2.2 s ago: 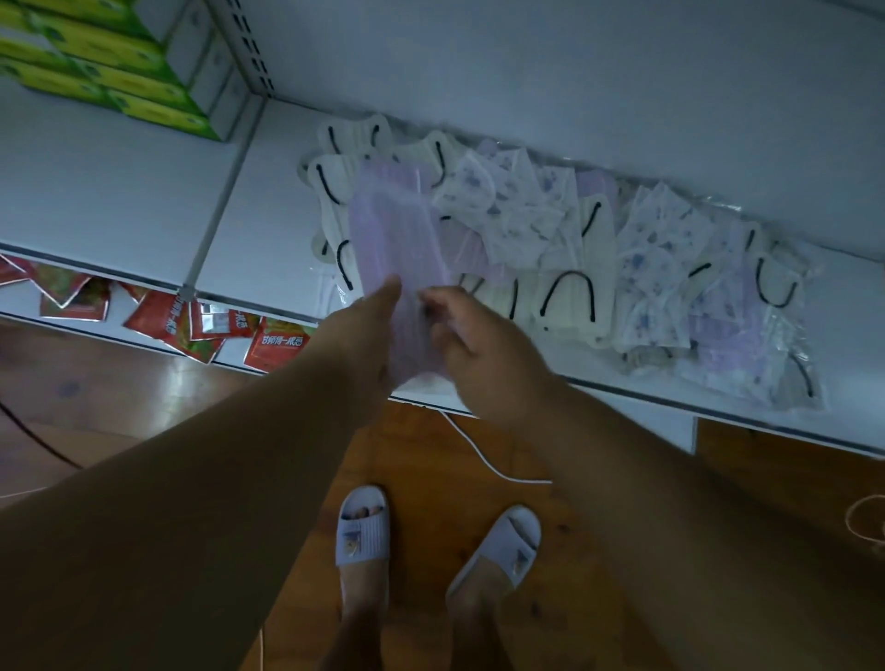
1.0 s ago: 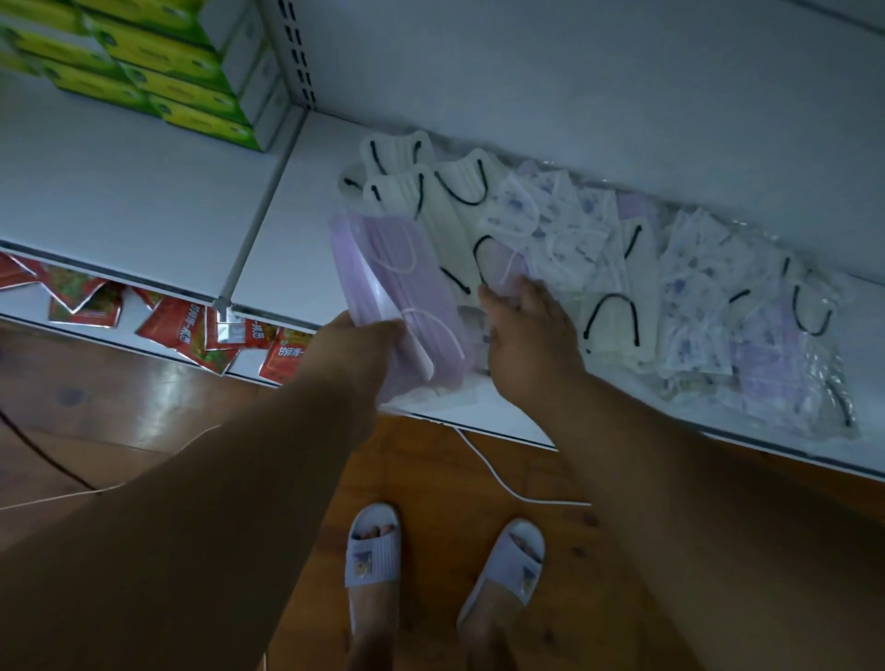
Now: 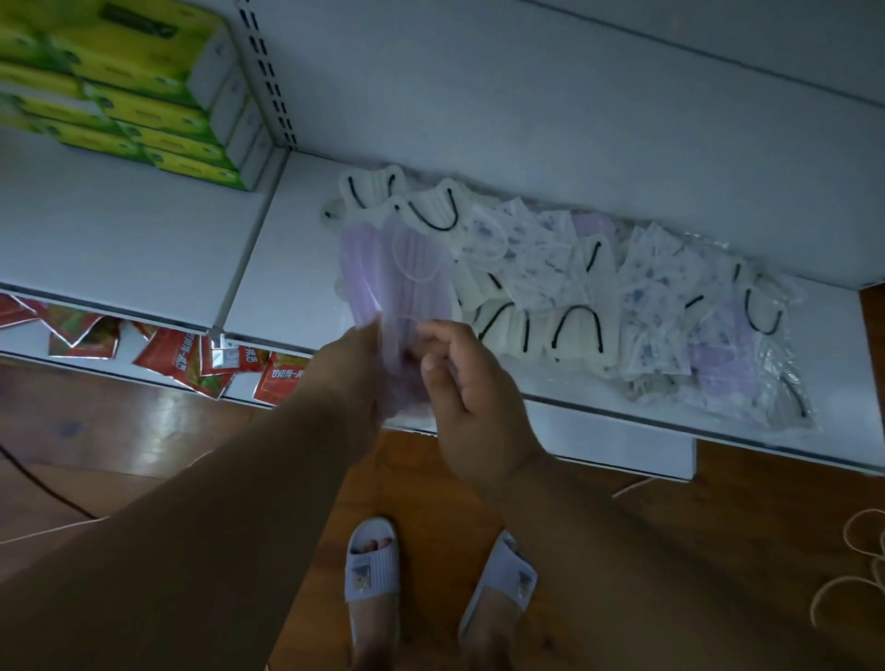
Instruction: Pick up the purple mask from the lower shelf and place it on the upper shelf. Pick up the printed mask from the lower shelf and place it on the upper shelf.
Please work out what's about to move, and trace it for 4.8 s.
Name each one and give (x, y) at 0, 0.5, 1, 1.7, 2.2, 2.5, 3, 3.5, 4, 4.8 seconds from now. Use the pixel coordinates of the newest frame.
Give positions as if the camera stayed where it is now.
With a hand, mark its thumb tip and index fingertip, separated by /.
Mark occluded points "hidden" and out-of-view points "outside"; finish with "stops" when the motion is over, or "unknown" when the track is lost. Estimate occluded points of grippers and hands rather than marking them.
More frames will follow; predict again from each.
bunch of purple masks: (401, 304) (457, 408) outside hidden hidden hidden hidden hidden hidden hidden
left hand: (396, 318)/(418, 332) (442, 421)/(445, 426) outside unknown
right hand: (426, 355)/(410, 332) (447, 471)/(537, 384) outside unknown

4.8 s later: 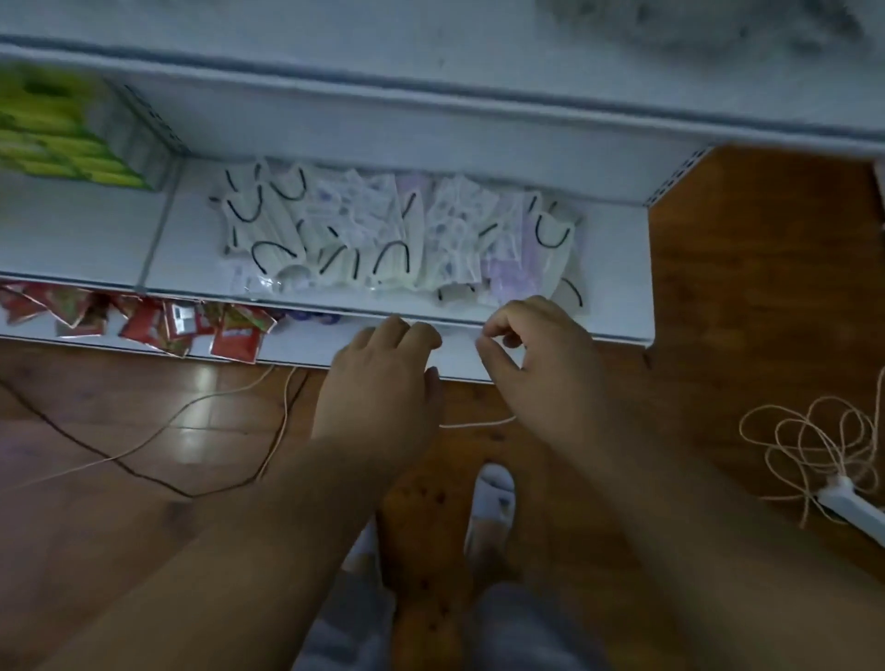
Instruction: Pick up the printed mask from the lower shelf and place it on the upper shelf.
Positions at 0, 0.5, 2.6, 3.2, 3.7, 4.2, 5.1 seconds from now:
bunch of printed masks: (454, 238) (454, 238) (401, 272) (408, 271) (422, 269) (442, 277) (388, 288)
left hand: (432, 369)/(437, 338) (425, 332)/(429, 308) (391, 279)/(387, 274) (397, 281)/(399, 278) (430, 283)/(423, 277) (433, 294)/(434, 284) (395, 291)/(394, 292)
right hand: (482, 338)/(483, 338) (453, 295)/(450, 267) (447, 278)/(441, 254) (462, 295)/(456, 265) (456, 288)/(446, 291) (503, 272)/(513, 248) (419, 323)/(413, 317)

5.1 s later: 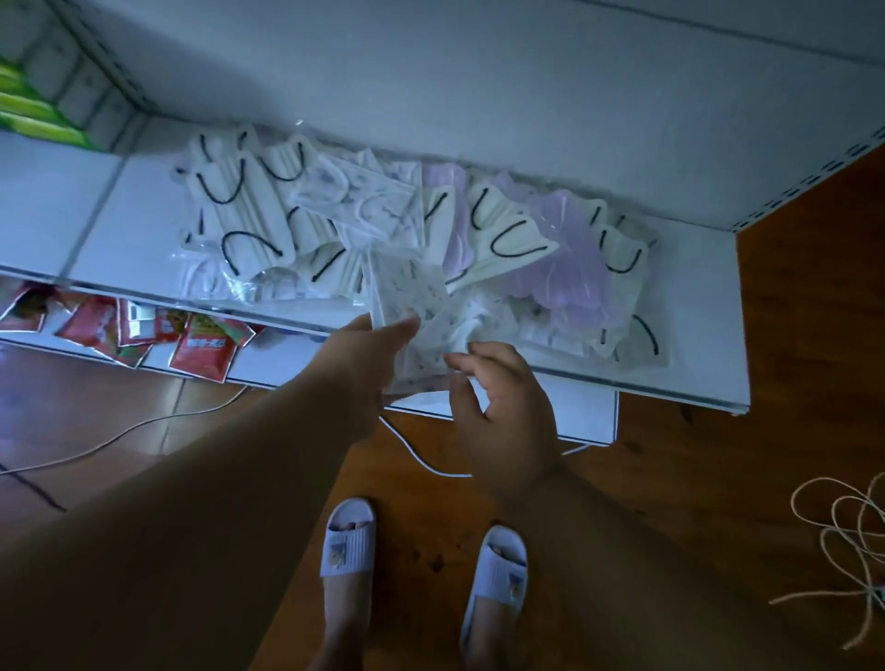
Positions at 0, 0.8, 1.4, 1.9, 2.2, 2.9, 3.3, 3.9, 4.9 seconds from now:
bunch of printed masks: (422, 318) (296, 320) (308, 299) (291, 293) (292, 265) (279, 277) (276, 277) (278, 282) (439, 546)
left hand: (421, 317)/(417, 318) (282, 332)/(299, 330) (295, 320)/(302, 304) (286, 300)/(292, 297) (281, 238)/(302, 271) (265, 285)/(262, 284) (265, 264)/(266, 280) (275, 294)/(268, 291) (402, 573)/(405, 558)
right hand: (457, 371)/(445, 358) (323, 320)/(324, 302) (348, 302)/(356, 272) (385, 264)/(376, 251) (310, 281)/(302, 273) (376, 261)/(397, 235) (319, 257)/(325, 248) (360, 265)/(384, 244) (473, 608)/(471, 584)

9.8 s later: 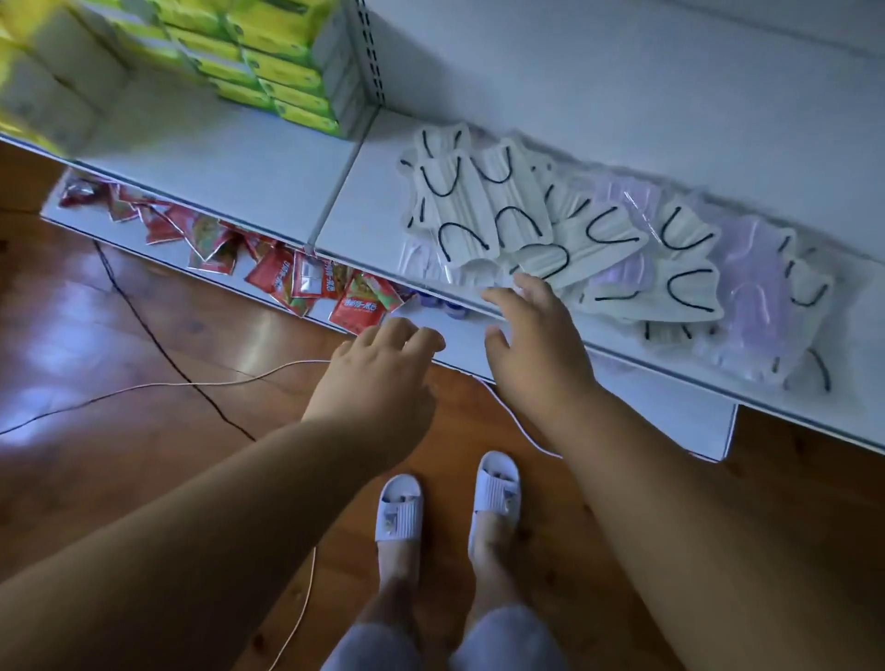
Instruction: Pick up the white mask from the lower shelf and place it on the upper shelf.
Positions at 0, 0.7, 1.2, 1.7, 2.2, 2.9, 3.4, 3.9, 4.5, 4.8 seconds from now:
bunch of white masks with black loops: (455, 208) (436, 233) (382, 250) (404, 244) (426, 238) (434, 253) (420, 256) (436, 251) (465, 266) (473, 271)
left hand: (435, 373)/(442, 328) (420, 225)/(429, 252) (383, 261)/(383, 256) (408, 256)/(406, 252) (437, 218)/(441, 253) (432, 261)/(433, 265) (427, 266)/(420, 268) (450, 273)/(441, 270) (477, 286)/(467, 286) (476, 265)/(473, 288)
right hand: (495, 327)/(485, 291) (445, 272)/(443, 253) (430, 232)/(441, 208) (454, 256)/(457, 238) (438, 291)/(432, 261) (484, 246)/(483, 245) (479, 254)/(485, 226) (491, 276)/(494, 260) (540, 289)/(568, 264) (509, 316)/(507, 292)

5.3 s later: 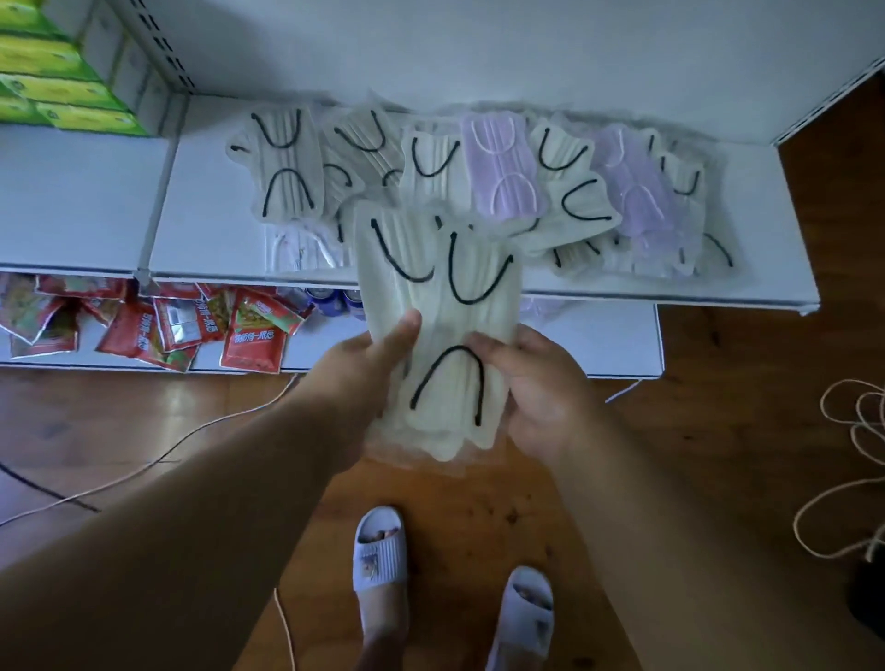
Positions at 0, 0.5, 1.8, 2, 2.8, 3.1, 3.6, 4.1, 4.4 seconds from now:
bunch of white masks with black loops: (440, 325) (602, 442) hidden hidden outside outside hidden hidden hidden
left hand: (418, 321)/(426, 340) (569, 462)/(580, 455) unknown
right hand: (467, 335)/(464, 331) (664, 466)/(647, 441) unknown

